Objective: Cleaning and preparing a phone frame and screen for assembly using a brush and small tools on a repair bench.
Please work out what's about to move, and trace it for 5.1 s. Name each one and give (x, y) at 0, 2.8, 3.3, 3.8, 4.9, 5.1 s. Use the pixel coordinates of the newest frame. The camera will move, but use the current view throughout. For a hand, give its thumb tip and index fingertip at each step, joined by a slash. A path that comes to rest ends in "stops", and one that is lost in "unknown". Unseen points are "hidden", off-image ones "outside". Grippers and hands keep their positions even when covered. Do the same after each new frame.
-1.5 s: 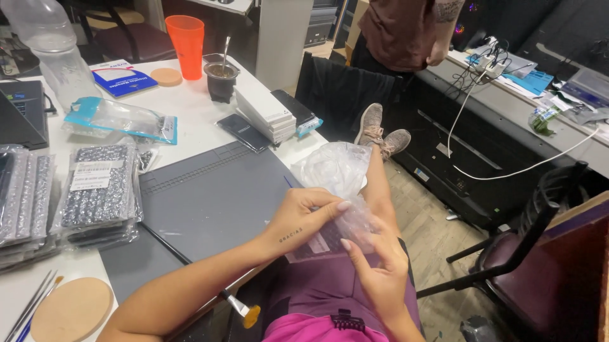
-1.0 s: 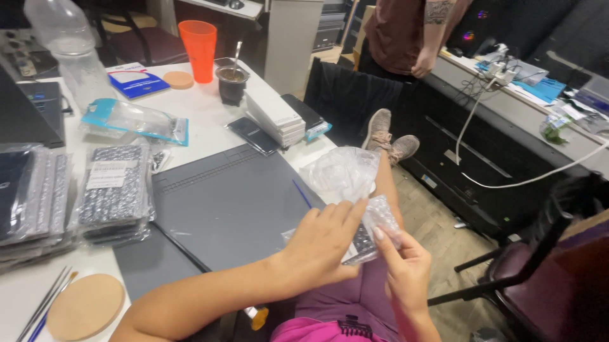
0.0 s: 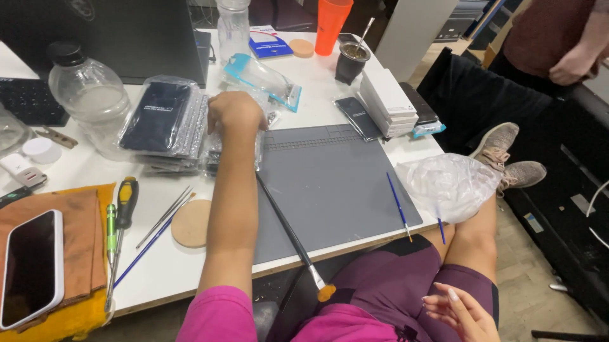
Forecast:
bubble-wrapped white phone screen: (217, 152) (251, 122) stops
black phone screen with metal frame: (419, 103) (419, 94) (437, 88) (570, 73) (492, 271) (489, 268)
left hand: (266, 127)/(238, 115) (433, 122)/(437, 112) (451, 94)/(455, 89) (546, 117)/(571, 104) (460, 261)/(487, 257) (466, 250)/(490, 255)
right hand: (452, 294)/(436, 287) (438, 250)/(429, 254) unknown

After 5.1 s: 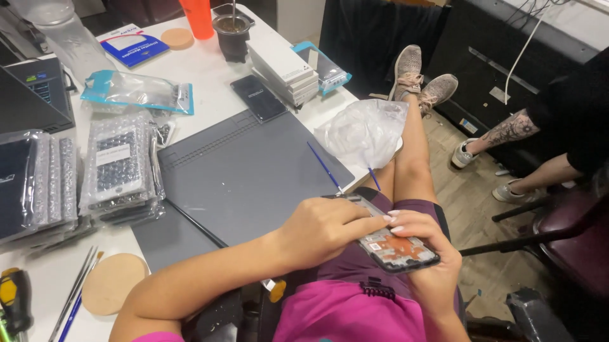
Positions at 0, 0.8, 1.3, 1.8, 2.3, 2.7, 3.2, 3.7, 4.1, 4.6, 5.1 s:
black phone screen with metal frame: (385, 235) (364, 235) (367, 229) (304, 180) (341, 203) (350, 232) (352, 237) (355, 237) (355, 224) (315, 255) (303, 260)
thin blue paintbrush: (325, 168) (325, 168) (325, 168) (364, 173) (421, 179) (451, 282) (440, 285) (422, 297) (419, 293) (417, 274) (411, 273)
left hand: (363, 223)/(385, 220) (366, 254)/(374, 236) (344, 189)/(376, 172) (313, 156)/(343, 144) (353, 214)/(373, 182) (362, 244)/(379, 215) (359, 259)/(378, 214) (351, 255)/(377, 214) (369, 246)/(375, 210) (358, 199)/(350, 241) (355, 198)/(330, 220)
right hand: (390, 240)/(396, 236) (400, 267)/(385, 233) (381, 247)/(375, 235) (343, 186)/(348, 180) (411, 191)/(420, 187) (441, 282)/(456, 269) (434, 285)/(445, 276) (421, 306)/(430, 294) (414, 299)/(418, 283) (404, 274)/(407, 265) (400, 274)/(405, 267)

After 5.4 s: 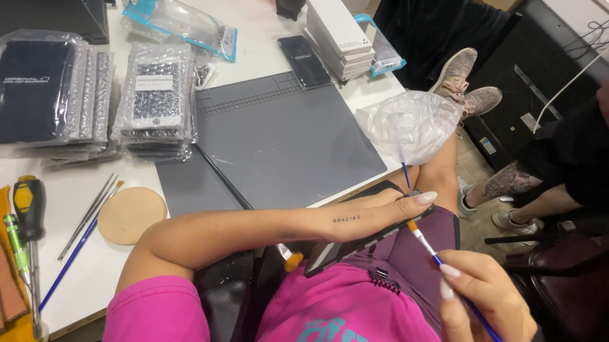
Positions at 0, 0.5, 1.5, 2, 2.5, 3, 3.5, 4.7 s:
black phone screen with metal frame: (366, 240) (364, 240) (365, 241) (366, 238) (366, 235) (366, 231) (363, 181) (401, 247)
thin blue paintbrush: (454, 281) (425, 288) (428, 289) (416, 291) (382, 300) (370, 301) (433, 273) (473, 292)
left hand: (435, 190)/(424, 233) (423, 189)/(426, 154) (419, 187)/(426, 172) (417, 187)/(423, 178) (413, 184)/(425, 153) (406, 175)/(418, 153) (358, 117)/(392, 137) (396, 284)/(445, 186)
right hand: (447, 284)/(446, 270) (418, 290)/(420, 282) (423, 294)/(420, 276) (412, 292)/(411, 281) (383, 299)/(379, 298) (374, 309)/(370, 304) (408, 254)/(390, 248) (431, 253)/(428, 246)

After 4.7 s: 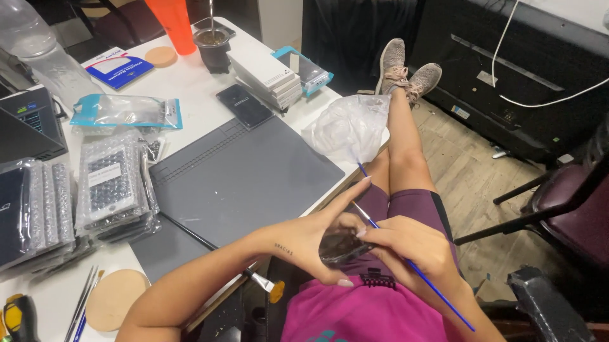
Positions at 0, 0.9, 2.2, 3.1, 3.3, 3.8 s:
black phone screen with metal frame: (343, 247) (344, 263) (347, 255) (324, 250) (324, 251) (315, 255)
thin blue paintbrush: (414, 267) (441, 291) (404, 315) (390, 271) (376, 278) (355, 285)
left hand: (348, 283)/(367, 178) (356, 281)/(384, 239) (350, 283)/(382, 230) (342, 199)/(346, 222) (340, 199)/(348, 216) (327, 192)/(342, 211)
right hand: (370, 244)/(364, 238) (466, 312)/(441, 289) (439, 335)/(411, 326) (390, 279)/(389, 275) (379, 284)/(379, 291) (364, 293)/(369, 302)

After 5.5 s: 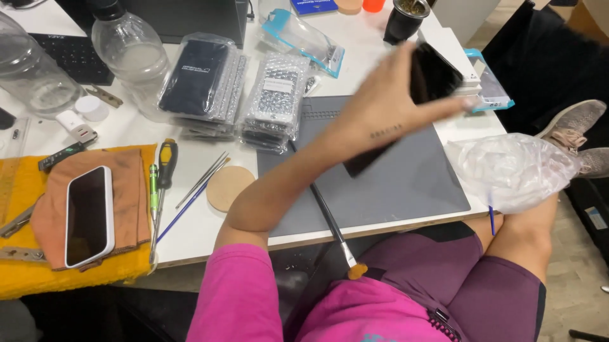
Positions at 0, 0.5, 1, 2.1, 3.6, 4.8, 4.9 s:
black phone screen with metal frame: (407, 105) (275, 65) (264, 89) (281, 87) stops
black replacement phone screen: (405, 89) (405, 89) (405, 89) (405, 89) (378, 104) (490, 249) (494, 257)
clear plastic sleeve: (405, 89) (405, 89) (405, 89) (405, 89) (378, 107) (507, 257) (514, 266)
left hand: (469, 107)/(424, 42) (318, 39)/(262, 30) (316, 72)/(273, 58) (394, 125)/(399, 112) (386, 131)/(360, 96) (426, 231)/(496, 213) (430, 230)/(500, 219)

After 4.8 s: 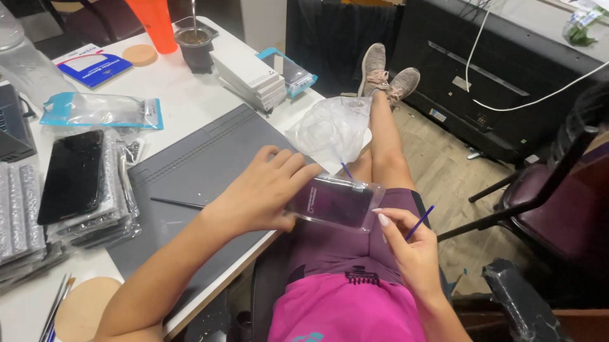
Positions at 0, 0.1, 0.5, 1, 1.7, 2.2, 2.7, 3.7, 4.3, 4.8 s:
thin blue paintbrush: (416, 227) (420, 230) (404, 241) (442, 231) (411, 248) (422, 255) (458, 281) (422, 293) (409, 306) (420, 292)
black replacement phone screen: (328, 201) (333, 206) (344, 218) (369, 211) (329, 254) (358, 243) (351, 253) (349, 260) (351, 256) (345, 252)
clear plastic sleeve: (333, 202) (338, 207) (346, 217) (266, 173) (247, 165) stops
left hand: (287, 216)/(316, 172) (287, 214)/(318, 176) (295, 217)/(328, 187) (241, 194)/(260, 144) (346, 271)/(363, 249) (369, 276)/(366, 227) (344, 258)/(377, 239) (348, 266)/(370, 239) (342, 274)/(366, 235) (372, 259)/(362, 236)
right hand: (383, 218)/(376, 214) (384, 221)/(378, 217) (366, 233)/(380, 248) (409, 220)/(413, 237) (379, 241)/(369, 232) (378, 243)/(371, 244) (478, 259)/(421, 250) (454, 305)/(424, 296) (444, 318)/(413, 312) (461, 306)/(427, 294)

